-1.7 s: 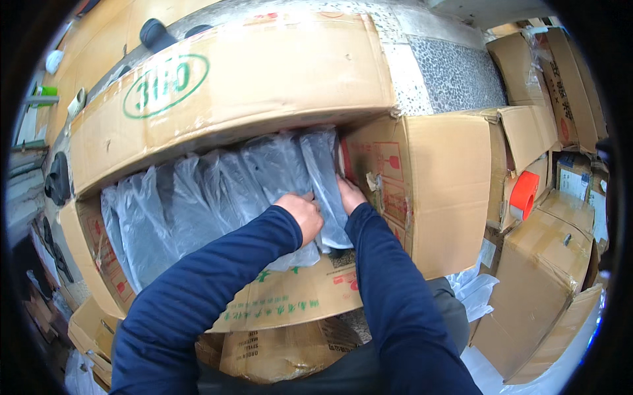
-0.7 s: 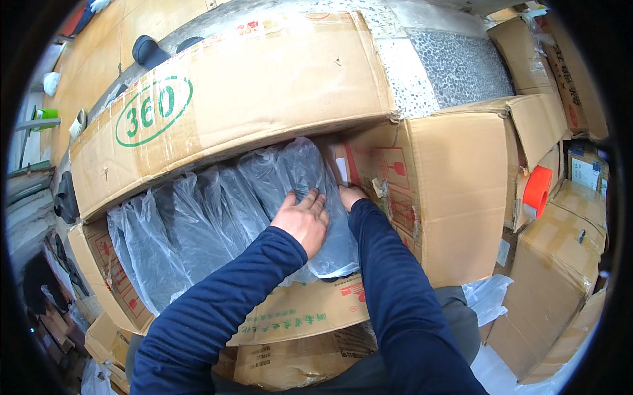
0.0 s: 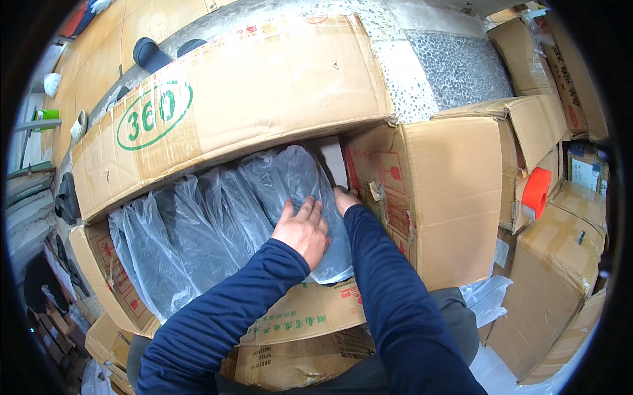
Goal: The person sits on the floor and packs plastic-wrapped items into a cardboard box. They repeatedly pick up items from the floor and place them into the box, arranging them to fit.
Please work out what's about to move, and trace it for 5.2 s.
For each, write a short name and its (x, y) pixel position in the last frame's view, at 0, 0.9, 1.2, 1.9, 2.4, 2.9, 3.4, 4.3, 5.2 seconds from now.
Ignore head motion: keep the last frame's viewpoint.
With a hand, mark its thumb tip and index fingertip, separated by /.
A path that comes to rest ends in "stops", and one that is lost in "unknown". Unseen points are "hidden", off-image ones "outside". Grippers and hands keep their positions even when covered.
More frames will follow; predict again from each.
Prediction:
white paper sheet: (334, 163) (332, 167) (333, 167) (416, 227) hidden (580, 327) hidden hidden hidden
plastic-wrapped dark slippers: (315, 209) (311, 210) (309, 210) (338, 186) (338, 186) (338, 186) (338, 186) (370, 184) (342, 235)
plastic-wrapped dark slippers: (263, 183) (263, 183) (263, 183) (263, 183) (263, 183) (263, 183) (263, 183) (293, 229) (211, 380)
right hand: (334, 185)/(350, 190) (333, 195)/(344, 195) (338, 193)/(346, 192) (453, 220)/(477, 204) unknown

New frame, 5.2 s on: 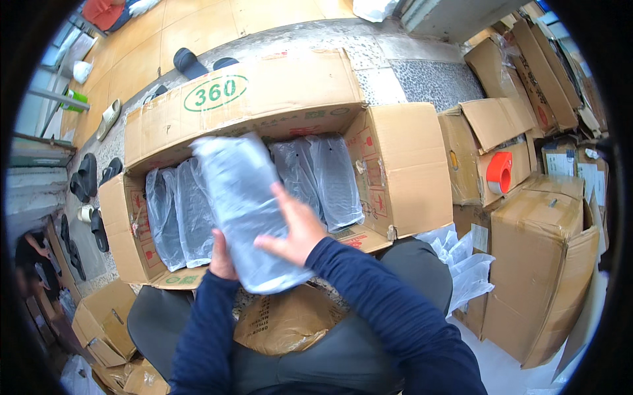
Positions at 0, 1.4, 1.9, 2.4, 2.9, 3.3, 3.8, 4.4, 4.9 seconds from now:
plastic-wrapped dark slippers: (335, 183) (345, 171) (332, 167) stops
plastic-wrapped dark slippers: (247, 212) (187, 242) (185, 241) (185, 239) (184, 240) (182, 241) (187, 238) (182, 239) (181, 237)
plastic-wrapped dark slippers: hidden (312, 182) (315, 177) (310, 169) (300, 163) (293, 167) stops
left hand: (215, 229)/(249, 211) (173, 260)/(175, 246) (172, 261)/(175, 247) (174, 256)/(176, 242) (171, 262)/(174, 248) (172, 261)/(175, 247) (175, 263)/(175, 246) (173, 264)/(176, 251) (169, 266)/(173, 251)
right hand: (259, 240)/(279, 183) (349, 194)/(361, 176) (318, 194)/(338, 178) (305, 193)/(332, 179) (308, 194)/(318, 165) (273, 196)/(292, 184) (293, 192)/(314, 187) (295, 194)/(322, 186) (306, 192)/(314, 169)

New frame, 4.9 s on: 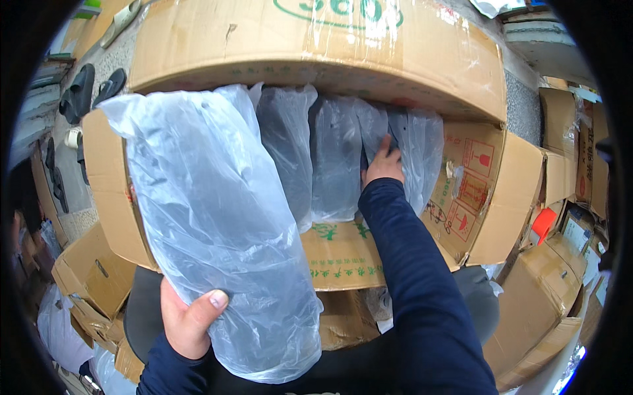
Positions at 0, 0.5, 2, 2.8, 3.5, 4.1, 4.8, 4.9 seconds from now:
plastic-wrapped dark slippers: (226, 229) (225, 229) (244, 231) (223, 233) (264, 228) (220, 213) (172, 213) (129, 217)
left hand: (218, 298)/(206, 246) (219, 295)/(211, 243) (243, 297)/(225, 243) (223, 317)/(205, 260) (252, 283)/(235, 237) (202, 307)/(182, 251) (168, 298)/(146, 244) (131, 300)/(113, 249)
right hand: (368, 164)/(386, 141) (360, 137)/(367, 140) (315, 160)/(321, 142) (342, 172)/(334, 151) (320, 143)/(329, 122) (326, 153)/(342, 130) (331, 167)/(333, 152) (322, 182)/(323, 172)

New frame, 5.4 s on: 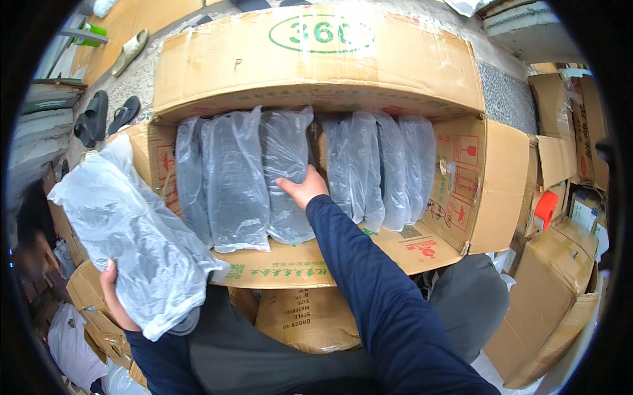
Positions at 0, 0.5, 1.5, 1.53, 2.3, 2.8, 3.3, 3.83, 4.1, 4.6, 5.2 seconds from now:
plastic-wrapped dark slippers: (136, 237) (134, 229) (276, 253) (270, 249) (348, 164) (337, 165) (341, 163) (341, 163) hidden hidden hidden
bunch of plastic-wrapped slippers: (265, 178) (264, 179) hidden hidden (261, 178) (270, 171) (279, 169) (282, 169) (303, 174) (429, 233) (528, 255)
stack of plastic-wrapped slippers: (193, 178) (193, 178) (193, 178) (193, 178) (193, 178) (193, 178) (193, 178) (193, 178) (193, 178) (193, 178) (235, 178)
left hand: (109, 263)/(129, 240) (113, 256)/(131, 231) (253, 273)/(245, 237) (246, 271)/(238, 234) (341, 186)/(303, 160) (317, 202)/(304, 167) (324, 190)/(302, 184) (266, 188)/(222, 174) (287, 188)/(246, 171) (380, 266)/(338, 206) (231, 174)/(194, 167)
right hand: (276, 181)/(302, 166) (283, 179)/(294, 166) (347, 202)/(345, 188) (346, 202)/(343, 188) (353, 195)/(349, 182) (325, 171)/(349, 153) (324, 170)/(330, 172) (302, 197)/(322, 170) (338, 182)/(347, 174) (439, 255)/(417, 218) (533, 277)/(529, 255)

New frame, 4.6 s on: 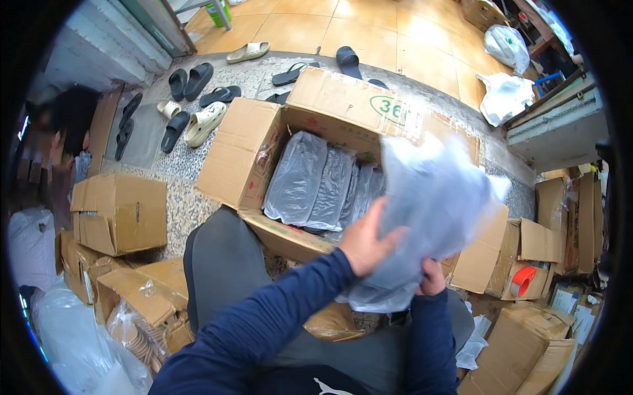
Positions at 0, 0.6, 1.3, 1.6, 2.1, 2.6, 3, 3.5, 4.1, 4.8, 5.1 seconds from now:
bunch of plastic-wrapped slippers: (425, 219) (496, 286) (498, 276) (497, 278) (502, 273) (495, 270) (533, 323) (472, 372) (455, 357) (465, 358) (468, 357)
stack of plastic-wrapped slippers: (297, 178) (298, 181) (322, 184) (335, 189) (358, 199) (364, 201) (376, 190) (414, 319) (415, 322) (443, 347) (476, 389)
left hand: (397, 226)/(379, 197) (290, 180)/(263, 163) (309, 186)/(296, 178) (316, 187)/(310, 178) (357, 206)/(329, 186) (361, 203)/(340, 178) (340, 170)/(341, 155) (385, 298)/(399, 287) (396, 309)/(398, 292) (421, 332)/(425, 312) (468, 389)/(476, 368)
right hand: (428, 258)/(417, 238) (503, 312)/(500, 300) (513, 312)/(510, 300) (514, 315)/(513, 305) (517, 304)/(514, 296) (510, 303)/(504, 287) (527, 343)/(528, 321) (469, 389)/(469, 374) (456, 368)/(450, 358) (465, 372)/(466, 371) outside/(476, 384)

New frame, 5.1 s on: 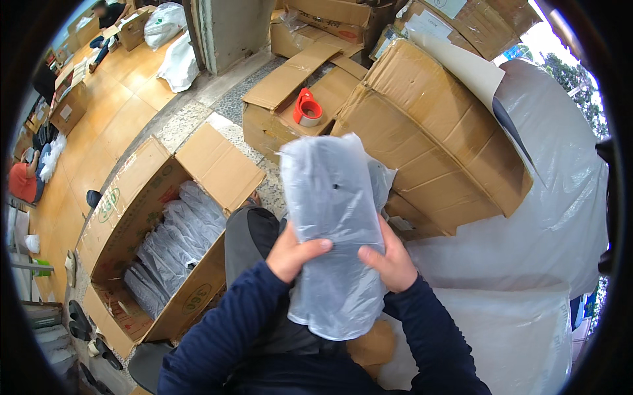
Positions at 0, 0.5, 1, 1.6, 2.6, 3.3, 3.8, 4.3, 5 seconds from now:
stack of plastic-wrapped slippers: (334, 235) (378, 194) (388, 200) (299, 216) hidden hidden hidden hidden hidden
plastic-wrapped dark slippers: hidden hidden hidden (149, 281) (166, 261) (200, 209) (192, 208) (177, 224) (155, 268)
plastic-wrapped dark slippers: hidden hidden hidden hidden (160, 264) (168, 263) (179, 259) (197, 258) hidden
left hand: (330, 245)/(328, 215) (364, 235)/(350, 206) (186, 252)/(190, 244) (142, 313)/(140, 314) (178, 259)/(174, 269) (174, 265)/(161, 277) (174, 260)/(173, 274) (175, 270)/(176, 274) (172, 298)/(163, 291)
right hand: (366, 247)/(364, 215) (394, 201)/(392, 196) (404, 200)/(401, 197) (202, 225)/(200, 219) (171, 249)/(177, 245) (183, 210)/(196, 195) (178, 215)/(197, 194) (176, 233)/(184, 215) (164, 267)/(165, 240)

